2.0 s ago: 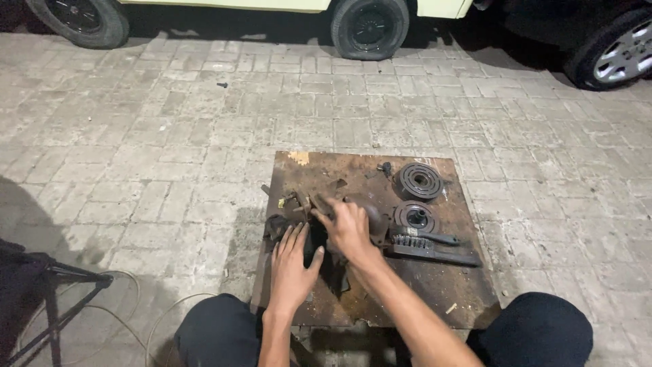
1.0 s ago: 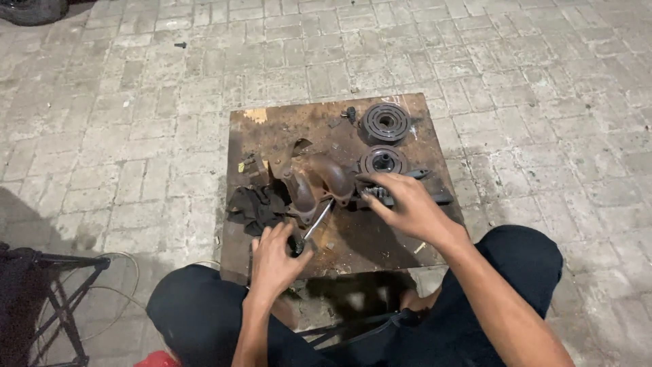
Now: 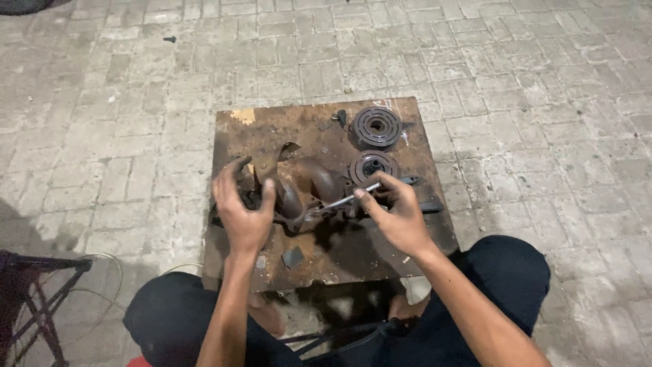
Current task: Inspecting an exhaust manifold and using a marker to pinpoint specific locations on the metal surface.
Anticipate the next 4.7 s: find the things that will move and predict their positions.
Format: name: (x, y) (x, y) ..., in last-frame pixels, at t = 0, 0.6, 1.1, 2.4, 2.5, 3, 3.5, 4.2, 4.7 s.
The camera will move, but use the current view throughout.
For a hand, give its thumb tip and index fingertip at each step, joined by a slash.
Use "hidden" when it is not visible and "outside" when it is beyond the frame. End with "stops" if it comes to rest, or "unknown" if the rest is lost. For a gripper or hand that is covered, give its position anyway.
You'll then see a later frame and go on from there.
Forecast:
rusty exhaust manifold: (304, 189) (307, 185) (310, 188) (310, 196) (308, 193) (315, 196) (319, 197) (311, 199) (309, 203)
small silver-handled brush: (348, 199) (339, 193) (360, 188) (341, 199) (334, 205) (348, 177) (346, 178) stops
left hand: (268, 179)/(243, 160) (298, 187)/(275, 163) (288, 183)/(279, 161) (296, 187)/(290, 170) (296, 185)/(290, 170) (295, 168)/(295, 157) (304, 180)/(285, 156) (292, 179)/(287, 157) (293, 182)/(291, 161)
right hand: (356, 187)/(357, 195) (344, 172)/(342, 175) (349, 173)/(354, 202) (331, 192)/(332, 208) (331, 201)/(325, 186) (348, 173)/(335, 170) (341, 167)/(328, 172) (336, 165)/(328, 176) (335, 169)/(329, 181)

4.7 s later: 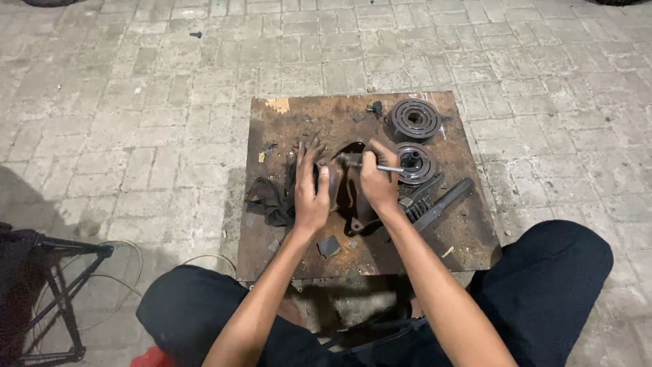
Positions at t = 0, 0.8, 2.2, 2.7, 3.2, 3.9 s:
rusty exhaust manifold: (342, 188) (343, 182) (338, 170) (333, 176) (338, 177) (338, 176)
small silver-handled brush: (374, 166) (385, 175) (386, 136) (383, 139) (383, 141) (379, 144)
left hand: (326, 166)/(324, 147) (321, 213)/(307, 164) (376, 226)/(390, 210) (428, 256)/(437, 213) (439, 262)/(445, 231) (435, 252)/(442, 229)
right hand: (369, 156)/(361, 168) (371, 166)/(373, 145) (404, 132)/(396, 140) (403, 140)/(403, 137) (399, 141)/(389, 140) (392, 141)/(384, 142)

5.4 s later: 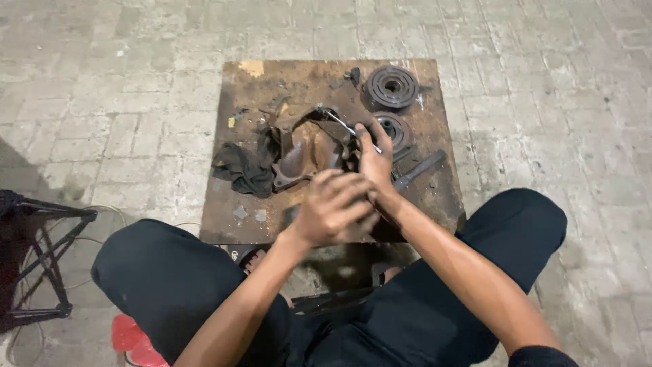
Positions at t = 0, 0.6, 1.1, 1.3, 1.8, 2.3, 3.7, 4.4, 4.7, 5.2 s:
small silver-handled brush: (347, 127) (340, 130) (339, 131) (339, 130) (334, 136) (336, 136) (332, 142) (339, 142) (340, 146) (341, 132)
left hand: (377, 211)/(368, 205) (359, 183)/(354, 181) (353, 184)/(358, 184) (349, 178)/(354, 181) (356, 188)/(350, 191) (352, 188)/(349, 188) (302, 149)/(306, 140) (296, 169)/(280, 134) stops
right hand: (365, 127)/(357, 127) (356, 127)/(355, 125) (355, 128)/(346, 130) (356, 128)/(345, 130) (352, 133)/(339, 134) (355, 133)/(343, 134) (340, 136)/(327, 132) (332, 134)/(327, 138) (343, 135)/(333, 145) (341, 123)/(332, 130)

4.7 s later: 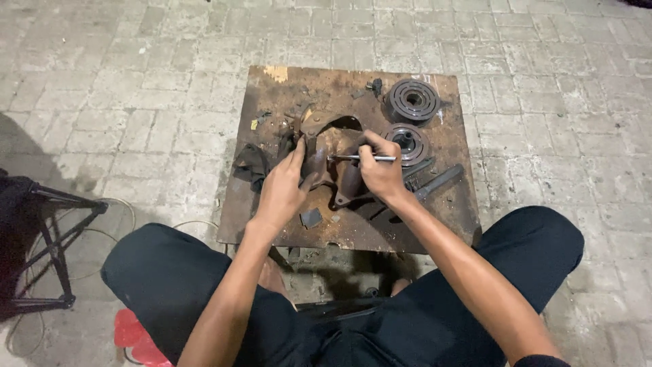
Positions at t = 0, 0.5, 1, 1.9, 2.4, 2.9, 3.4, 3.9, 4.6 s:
small silver-handled brush: (361, 158) (362, 144) (372, 134) (374, 134) (369, 139) (362, 139) (365, 148) (359, 158) (345, 152)
right hand: (364, 148)/(353, 156) (362, 136)/(353, 142) (370, 136)/(371, 130) (376, 129)/(365, 132) (367, 134)/(357, 138) (361, 135)/(352, 138) (360, 144)/(351, 143) (352, 157)/(342, 148) (342, 158)/(330, 149)

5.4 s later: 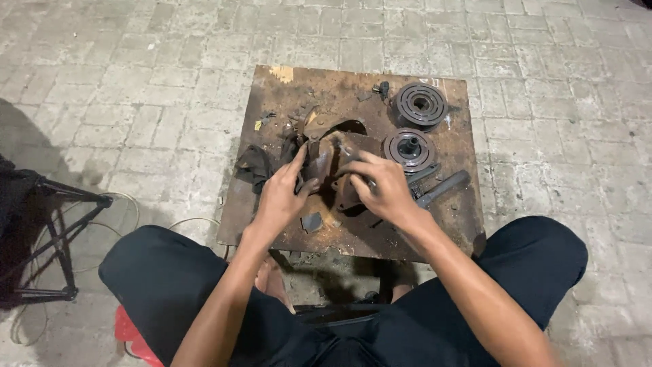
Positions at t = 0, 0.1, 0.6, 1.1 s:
small silver-handled brush: (352, 163) (349, 161) (339, 154) (338, 148)
right hand: (351, 173)/(343, 174) (343, 172)/(335, 172) (338, 178)/(331, 179) (333, 173)/(331, 171)

